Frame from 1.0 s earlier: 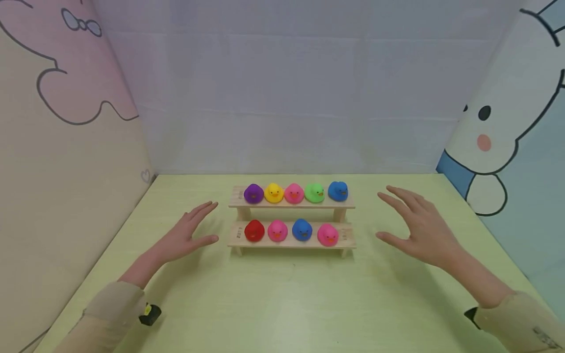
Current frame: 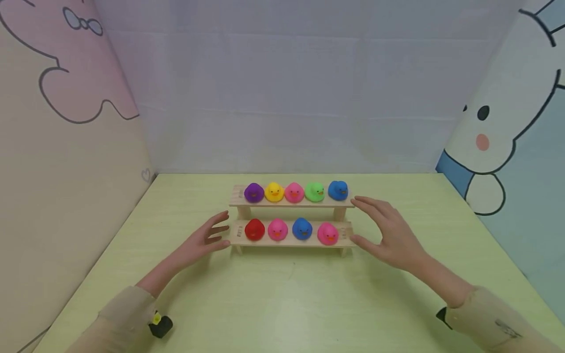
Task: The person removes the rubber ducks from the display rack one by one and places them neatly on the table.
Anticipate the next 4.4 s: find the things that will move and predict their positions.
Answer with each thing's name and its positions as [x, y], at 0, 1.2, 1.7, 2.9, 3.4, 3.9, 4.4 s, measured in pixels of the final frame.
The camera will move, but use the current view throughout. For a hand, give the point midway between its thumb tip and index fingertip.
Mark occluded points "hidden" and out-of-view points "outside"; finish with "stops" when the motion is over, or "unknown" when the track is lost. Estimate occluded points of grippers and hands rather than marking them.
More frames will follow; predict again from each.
blue rubber duck: [338, 190] [338, 190] [338, 190] [338, 190] [338, 190] [343, 186] [353, 181]
right hand: [352, 219] [353, 190] [343, 186] [339, 188] [339, 189] [345, 184] [355, 180]

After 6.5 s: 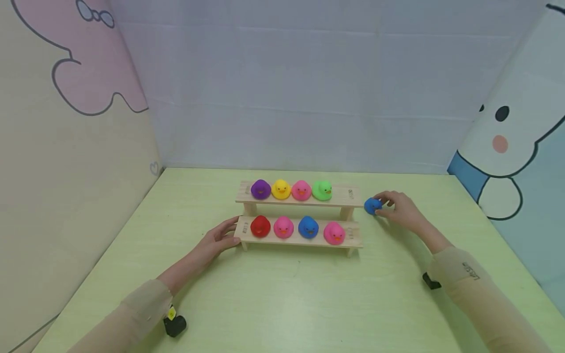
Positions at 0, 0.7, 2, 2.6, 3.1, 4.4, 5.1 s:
green rubber duck: [322, 190] [322, 190] [322, 190] [322, 190] [322, 190] [324, 189] [346, 176]
right hand: [374, 205] [374, 203] [341, 173] [324, 184] [322, 189] [323, 186] [348, 175]

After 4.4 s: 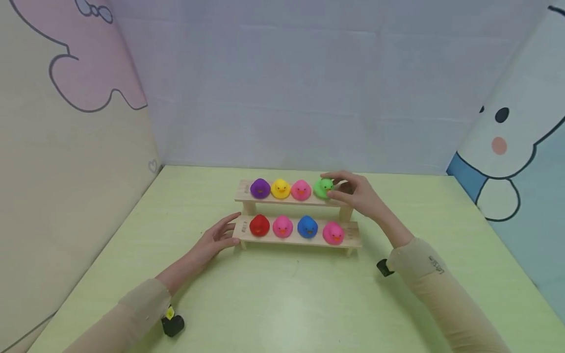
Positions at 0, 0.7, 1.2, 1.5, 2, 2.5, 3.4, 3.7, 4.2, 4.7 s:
green rubber duck: [324, 188] [345, 176] [366, 177] [376, 181] [390, 188] [395, 200] [397, 208] stops
right hand: [323, 186] [348, 175] [369, 175] [379, 179] [392, 186] [397, 197] [398, 206] stops

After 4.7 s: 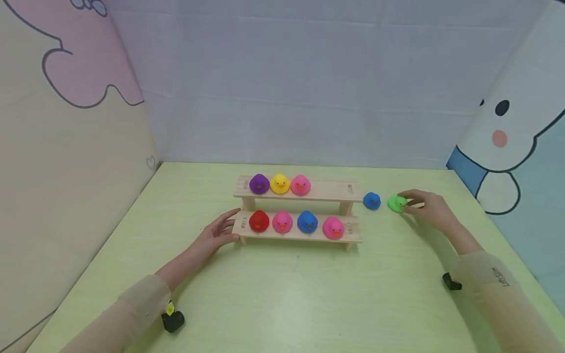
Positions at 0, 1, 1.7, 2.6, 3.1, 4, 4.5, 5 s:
pink rubber duck: [300, 185] [300, 185] [300, 185] [300, 186] [300, 185] [305, 188] [325, 190] [354, 186]
right hand: [397, 201] [387, 170] [332, 162] [296, 183] [296, 183] [303, 186] [324, 189] [356, 183]

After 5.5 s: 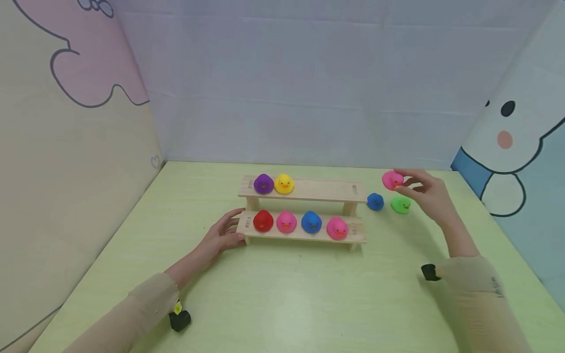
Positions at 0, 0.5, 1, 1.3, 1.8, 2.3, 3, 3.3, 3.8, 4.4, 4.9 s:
pink rubber duck: [393, 180] [415, 186] [421, 194] [422, 200] [425, 205] stops
right hand: [394, 178] [417, 184] [423, 192] [423, 198] [426, 202] [429, 203] [429, 201] [425, 193] [406, 175] [362, 163] [326, 162]

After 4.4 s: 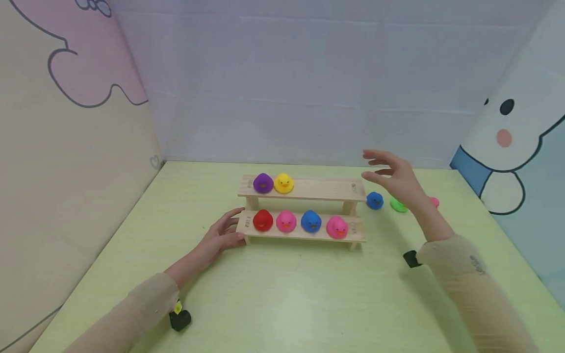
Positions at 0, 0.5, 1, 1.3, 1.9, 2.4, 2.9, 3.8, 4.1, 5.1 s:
yellow rubber duck: [283, 183] [283, 183] [283, 183] [283, 183] [283, 183] [283, 183] [282, 183] [283, 183] [283, 183] [326, 191]
right hand: [362, 162] [326, 162] [291, 169] [280, 176] [280, 182] [280, 181] [280, 180] [280, 180] [281, 181] [328, 191]

